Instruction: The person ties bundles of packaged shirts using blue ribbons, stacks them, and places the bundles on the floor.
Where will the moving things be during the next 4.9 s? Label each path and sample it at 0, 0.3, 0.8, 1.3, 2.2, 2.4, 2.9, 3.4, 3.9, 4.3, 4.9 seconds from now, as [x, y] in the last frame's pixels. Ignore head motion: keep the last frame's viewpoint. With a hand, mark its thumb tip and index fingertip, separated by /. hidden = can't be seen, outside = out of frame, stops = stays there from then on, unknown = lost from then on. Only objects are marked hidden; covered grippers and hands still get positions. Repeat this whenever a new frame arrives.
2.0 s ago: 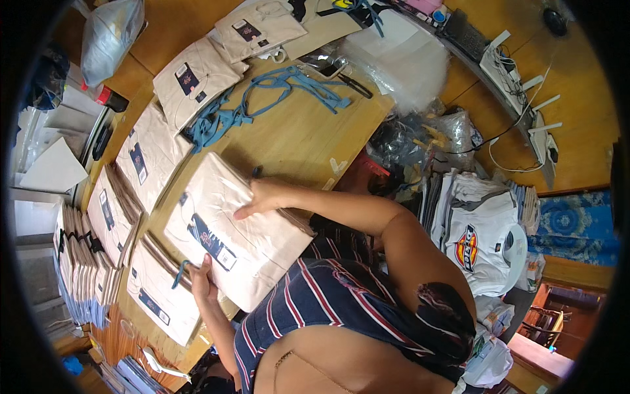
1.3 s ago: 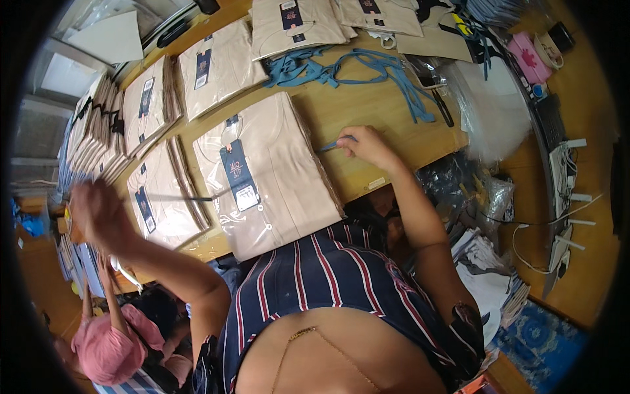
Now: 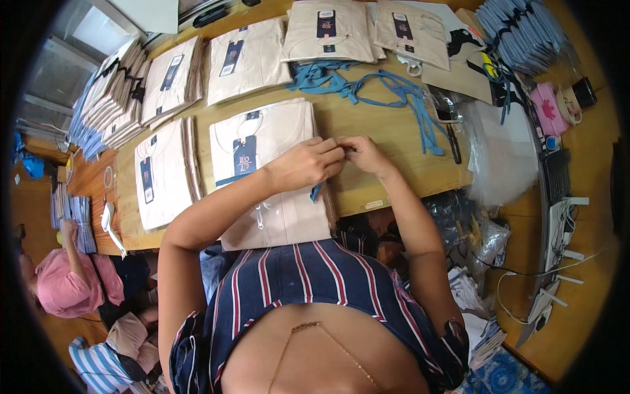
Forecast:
stack of packaged cream shirts: [271, 172] [271, 172] [211, 187] [196, 186] [169, 189] [171, 188] [172, 195] [180, 186] [185, 188] [203, 176] [260, 130]
blue ribbon: [236, 179] [310, 154] [187, 173] [168, 170] [162, 177] [165, 179] [139, 153] [173, 174] [179, 174] [196, 160] [265, 148]
left hand: [328, 172]/[329, 166] [288, 157]/[288, 154] [94, 196]/[105, 192] [102, 158]/[102, 161] [138, 179]/[145, 178] [143, 177]/[147, 176] [163, 161]/[165, 162] [176, 180]/[172, 175] [175, 178]/[170, 178] [183, 181]/[175, 191] [230, 164]/[214, 133]
right hand: [339, 153]/[328, 149] [366, 148]/[358, 144] [197, 136]/[199, 144] [172, 174]/[186, 167] [181, 136]/[178, 141] [196, 130]/[190, 134] [128, 157]/[118, 147] [205, 220]/[206, 215] [177, 153]/[165, 154] [220, 121]/[221, 118] [299, 125]/[330, 80]

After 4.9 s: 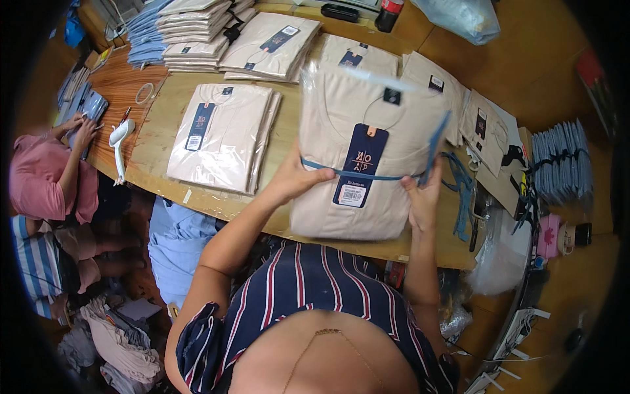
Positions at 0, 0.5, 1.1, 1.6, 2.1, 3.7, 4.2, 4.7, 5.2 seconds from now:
stack of packaged cream shirts: [366, 158] [374, 177] [376, 159] [348, 167] [349, 173] [128, 133] [166, 120] stops
stack of packaged cream shirts: [222, 136] [222, 136] [222, 136] [222, 136] [222, 136] [222, 137] [257, 153] [326, 158] [329, 169]
blue ribbon: [364, 176] [442, 208] [360, 182] [355, 177] [362, 181] [144, 137] [182, 116] stops
left hand: [335, 175]/[317, 131] [324, 222]/[316, 145] [428, 110]/[418, 74] [302, 141]/[289, 134] [290, 149]/[295, 146] [112, 173]/[126, 156] [145, 160]/[145, 171] [284, 166]/[269, 142] [288, 180]/[280, 163]
right hand: [403, 175]/[434, 150] [435, 229]/[497, 177] [433, 157]/[456, 134] [412, 168]/[410, 162] [401, 179]/[401, 179] [260, 137]/[282, 132] [285, 162]/[297, 150] [354, 194]/[376, 170] [362, 206]/[377, 175]

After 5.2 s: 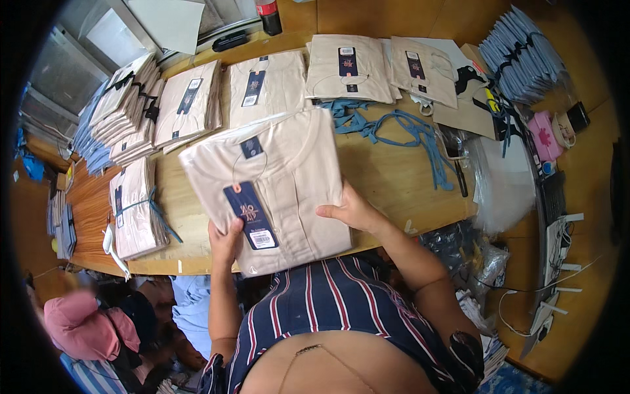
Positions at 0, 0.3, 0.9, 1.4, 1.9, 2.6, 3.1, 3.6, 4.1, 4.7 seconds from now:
stack of packaged cream shirts: [271, 192] [288, 212] [288, 214] [287, 214] [283, 215] [283, 215] [283, 215] [283, 215] [283, 215] [302, 207]
wide blue ribbon: [356, 123] [351, 123] [310, 200] [288, 169] [299, 173] [281, 187] [268, 182] [232, 212] [288, 239] [332, 139]
left hand: [241, 219]/[232, 207] [253, 225]/[239, 218] [259, 214]/[262, 220] [244, 181]/[243, 169] [278, 192]/[277, 191] [266, 186]/[264, 191] [231, 194]/[230, 198] [210, 191]/[198, 185] [268, 259]/[271, 246] [233, 169]/[239, 177]
right hand: [316, 211]/[321, 174] [348, 144]/[350, 142] [335, 190]/[333, 184] [325, 153]/[320, 144] [323, 156]/[324, 156] [305, 155]/[300, 154] [329, 148]/[331, 146] [268, 243]/[256, 192] [302, 220]/[296, 218] [331, 130]/[325, 134]

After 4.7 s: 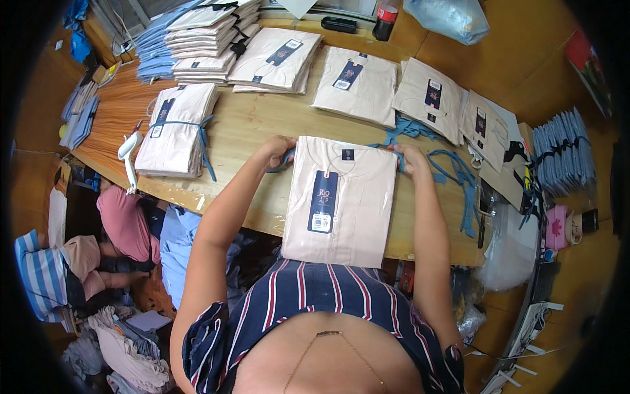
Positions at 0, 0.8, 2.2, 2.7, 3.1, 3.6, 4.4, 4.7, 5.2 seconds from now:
wide blue ribbon: [394, 153] [392, 180] [326, 198] [352, 214] [298, 188] [306, 191] [350, 198] [345, 200] [312, 187]
left hand: [296, 137]/[299, 147] [279, 216]/[278, 214] [356, 213]/[361, 211] [357, 210]/[362, 209] [357, 213]/[361, 209] [355, 211]/[357, 208] [356, 205]/[358, 203] [339, 203]/[340, 201] [374, 203]/[369, 195]
right hand: [395, 145]/[388, 146] [384, 155]/[379, 161] [374, 203]/[365, 187] [362, 249]/[369, 247] [372, 201]/[365, 190] [414, 190]/[413, 186] [391, 213]/[391, 218] [402, 186]/[397, 206] [364, 208]/[369, 214]

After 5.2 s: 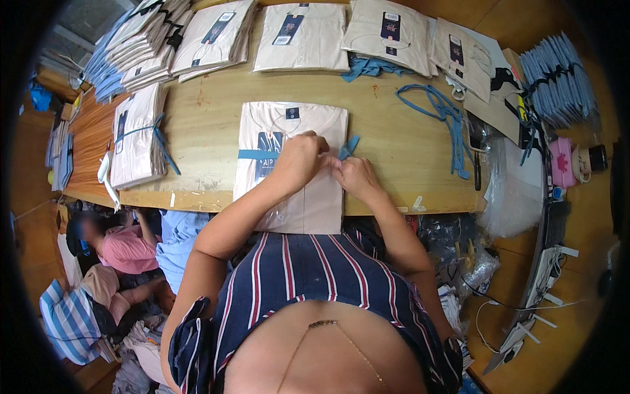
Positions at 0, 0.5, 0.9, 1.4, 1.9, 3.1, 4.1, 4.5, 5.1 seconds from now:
stack of packaged cream shirts: [290, 167] [290, 167] [290, 167] [290, 167] [290, 167] [290, 167] [250, 157] [113, 130] [142, 118]
wide blue ribbon: [271, 155] [272, 156] [307, 143] [337, 152] [344, 156] [341, 163] [267, 141] [116, 104] [142, 105]
left hand: [338, 159]/[331, 150] [338, 154]/[332, 154] [342, 158]/[339, 156] [334, 176]/[333, 171] [339, 168]/[340, 162] [332, 165]/[335, 160] [230, 178]/[207, 154] [111, 207]/[121, 200] [122, 154]/[119, 161]
right hand: [332, 164]/[341, 170] [381, 153]/[371, 165] [334, 147]/[337, 134] [355, 178]/[353, 174] [351, 157]/[343, 157] [349, 152]/[344, 143] [296, 143]/[298, 115] [130, 115]/[140, 91] [244, 36]/[262, 30]

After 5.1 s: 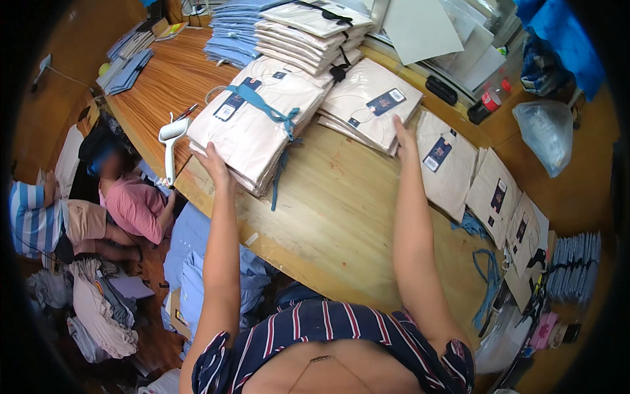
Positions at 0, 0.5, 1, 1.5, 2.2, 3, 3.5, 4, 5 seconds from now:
stack of packaged cream shirts: [372, 103] [370, 170] [394, 266] [398, 260] [399, 280] [409, 280] [412, 289] stops
blue ribbon: [471, 227] [471, 227] [471, 227] hidden hidden [477, 218] [460, 258] [434, 250] [368, 255]
left hand: [213, 139]/[200, 138] [260, 186]/[239, 173] [330, 263]/[320, 237] [316, 236]/[320, 234] [384, 330]/[393, 291] [382, 255]/[381, 227] [463, 255]/[463, 256] [448, 254]/[451, 248] [303, 242]/[307, 225]
right hand: [393, 120]/[406, 123] [397, 192]/[414, 175] [462, 300]/[473, 282] [458, 298]/[472, 276] [436, 301]/[441, 274] [487, 221]/[487, 218] [497, 262]/[486, 269] [454, 268]/[457, 264] [420, 288]/[418, 283]

